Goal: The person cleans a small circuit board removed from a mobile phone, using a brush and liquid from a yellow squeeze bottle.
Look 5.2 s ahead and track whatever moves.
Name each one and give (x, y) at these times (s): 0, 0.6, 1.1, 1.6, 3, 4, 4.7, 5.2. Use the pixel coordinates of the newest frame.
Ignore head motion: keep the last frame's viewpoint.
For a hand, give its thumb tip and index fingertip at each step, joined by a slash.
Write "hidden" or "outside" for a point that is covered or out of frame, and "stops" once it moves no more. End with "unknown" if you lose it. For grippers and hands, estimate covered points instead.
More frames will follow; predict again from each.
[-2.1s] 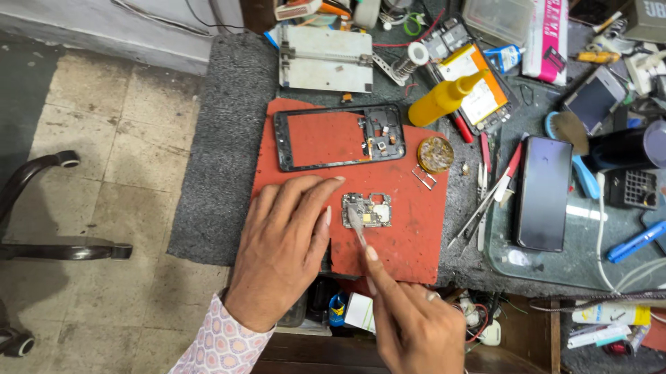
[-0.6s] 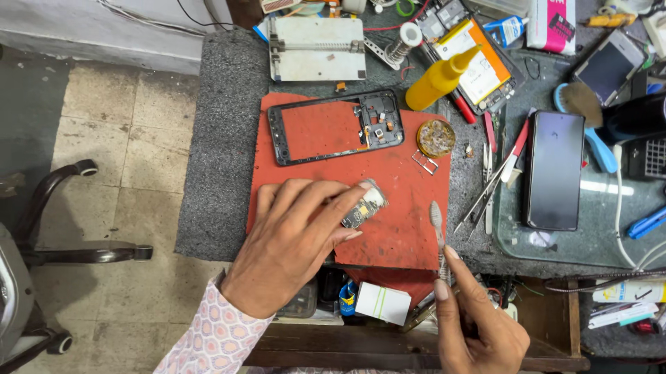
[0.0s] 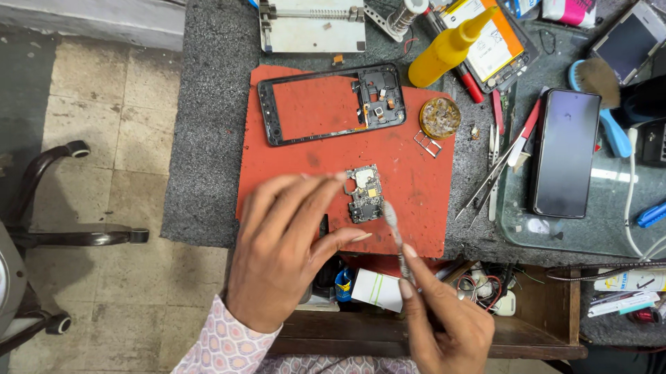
clear-white toothbrush: (405, 264) (386, 255) (384, 224) (388, 249) (387, 240) (387, 235) (387, 236) (504, 266)
left hand: (357, 237)/(335, 174) (351, 224)/(341, 163) (352, 220)/(342, 162) (352, 221)/(343, 164) (349, 223)/(339, 162) (357, 223)/(350, 163) (354, 226)/(347, 166) (363, 207)/(346, 132)
right hand: (406, 284)/(416, 251) (390, 270)/(388, 235) (392, 251)/(393, 215) (392, 268)/(391, 231) (390, 259)/(387, 221) (391, 267)/(394, 215) (390, 266)/(395, 219) (525, 271)/(494, 238)

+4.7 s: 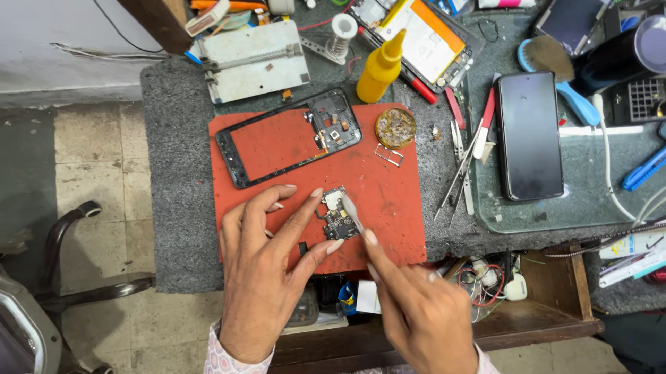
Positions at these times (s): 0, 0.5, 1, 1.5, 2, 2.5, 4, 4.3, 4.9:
clear-white toothbrush: (371, 250) (497, 259) (457, 270) (455, 267) (443, 282) (439, 283) (389, 265) (367, 246) (374, 265)
yellow squeeze bottle: (381, 70) (381, 70) (381, 70) (393, 118) (390, 112) (388, 111) (371, 74) stops
left hand: (335, 248)/(317, 192) (337, 231)/(305, 163) (395, 115)/(370, 51) (379, 132)/(402, 94) (384, 131)/(424, 111) (384, 147)/(429, 118) (326, 213)/(314, 169) (332, 251)/(308, 200) (328, 243)/(306, 191)
right hand: (381, 278)/(374, 234) (517, 263)/(484, 230) (475, 277)/(438, 243) (472, 268)/(428, 240) (459, 280)/(414, 253) (455, 285)/(410, 257) (398, 287)/(396, 249) (373, 268)/(364, 233) (378, 283)/(367, 248)

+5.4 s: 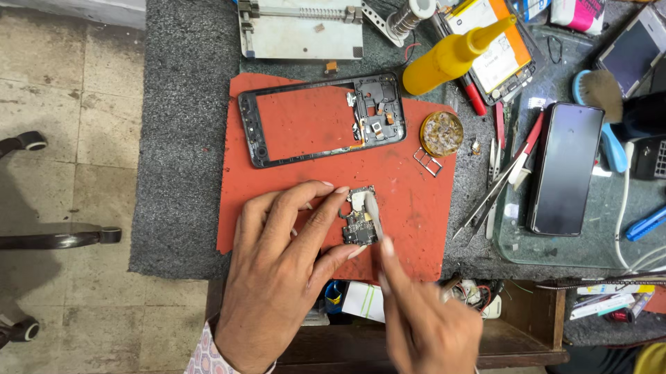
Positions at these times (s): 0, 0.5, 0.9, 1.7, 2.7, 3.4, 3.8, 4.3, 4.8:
small phone circuit board: (359, 215) (363, 214) (365, 216) (363, 226) (369, 227) (371, 235) stops
clear-white toothbrush: (387, 257) (383, 235) (378, 246) (437, 293) (434, 295) (434, 300) (429, 304) stops
left hand: (353, 252)/(339, 189) (356, 252)/(332, 192) (351, 253)/(327, 190) (363, 267)/(339, 204) (363, 265)/(348, 203) (366, 270)/(355, 214) (361, 269)/(347, 213) stops
right hand: (389, 281)/(389, 242) (387, 272)/(386, 229) (383, 277)/(377, 236) (437, 313)/(450, 281) (435, 314)/(445, 281) (436, 315)/(445, 284) (431, 321)/(440, 288) stops

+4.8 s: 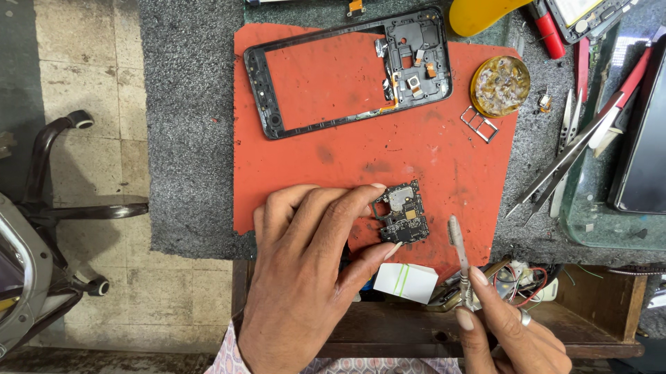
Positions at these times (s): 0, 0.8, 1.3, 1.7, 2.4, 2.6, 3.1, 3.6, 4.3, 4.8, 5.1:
small phone circuit board: (402, 214) (414, 204) (410, 207) (410, 206) (417, 206) (417, 206) (417, 206) (417, 206) (411, 208) stops
clear-white toothbrush: (466, 288) (475, 292) (470, 287) (469, 280) (424, 276) (409, 246) (410, 267) (412, 262) (422, 259) (421, 246) (430, 243)
left hand: (389, 254)/(371, 189) (409, 244)/(388, 165) (399, 243)/(376, 196) (392, 238)/(379, 193) (385, 259)/(372, 184) (374, 264)/(364, 180) (376, 263)/(360, 177) (377, 266)/(365, 184) (380, 258)/(376, 194) (380, 254)/(374, 198) (381, 254)/(376, 200)
right hand: (467, 305)/(481, 273) (475, 309)/(491, 275) (472, 303)/(489, 268) (470, 295)/(486, 261) (425, 297)/(432, 263) (412, 279)/(410, 239) (414, 293)/(411, 257) (413, 289)/(415, 249) (423, 289)/(427, 249) (424, 288)/(426, 246) (429, 278)/(431, 240)

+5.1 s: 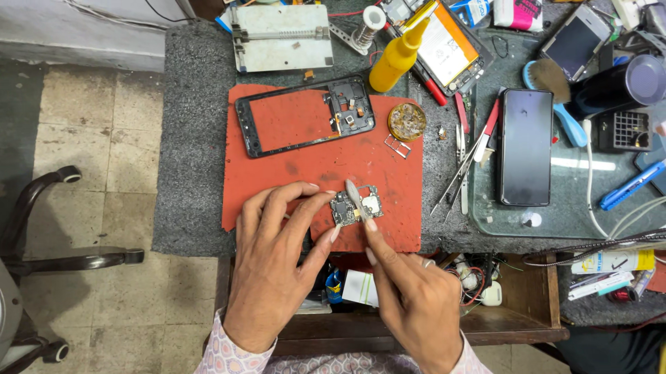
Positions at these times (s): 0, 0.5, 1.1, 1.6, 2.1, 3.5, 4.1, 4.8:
clear-white toothbrush: (373, 232) (375, 253) (375, 251) (374, 247) (456, 224) (410, 220) (417, 220) (422, 212)
left hand: (335, 236)/(328, 194) (333, 237)/(325, 193) (333, 233)/(326, 191) (338, 236)/(331, 194) (335, 235)/(329, 191) (346, 201)/(343, 191) (344, 200)/(343, 192) (337, 197)/(342, 190)
right hand: (376, 263)/(372, 226) (378, 278)/(371, 238) (379, 280)/(373, 239) (381, 276)/(375, 240) (454, 250)/(460, 210) (418, 223)/(422, 219) (424, 224)/(422, 220) (425, 217)/(421, 218)

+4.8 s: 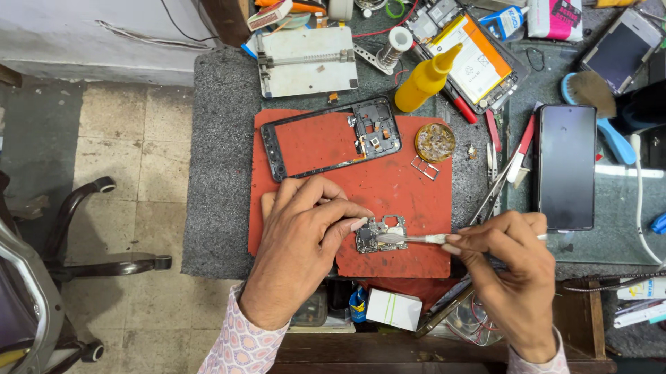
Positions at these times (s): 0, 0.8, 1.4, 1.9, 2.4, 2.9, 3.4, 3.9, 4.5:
clear-white toothbrush: (447, 239) (416, 234) (416, 243) (420, 228) (427, 241) (433, 245) (428, 237) (445, 268) (443, 250)
left hand: (359, 224)/(364, 215) (355, 222)/(364, 214) (351, 221)/(362, 211) (372, 263)/(365, 191) (369, 252)/(364, 186) (369, 253)/(368, 195) (370, 255)/(366, 201) (369, 254)/(362, 212) (370, 255)/(366, 215)
right hand: (450, 244)/(446, 245) (431, 240)/(431, 238) (429, 246)/(430, 247) (433, 236)/(429, 237) (437, 241)/(439, 249) (442, 250)/(446, 253) (434, 244)/(443, 246) (448, 267)/(453, 271) (449, 256)/(456, 260)

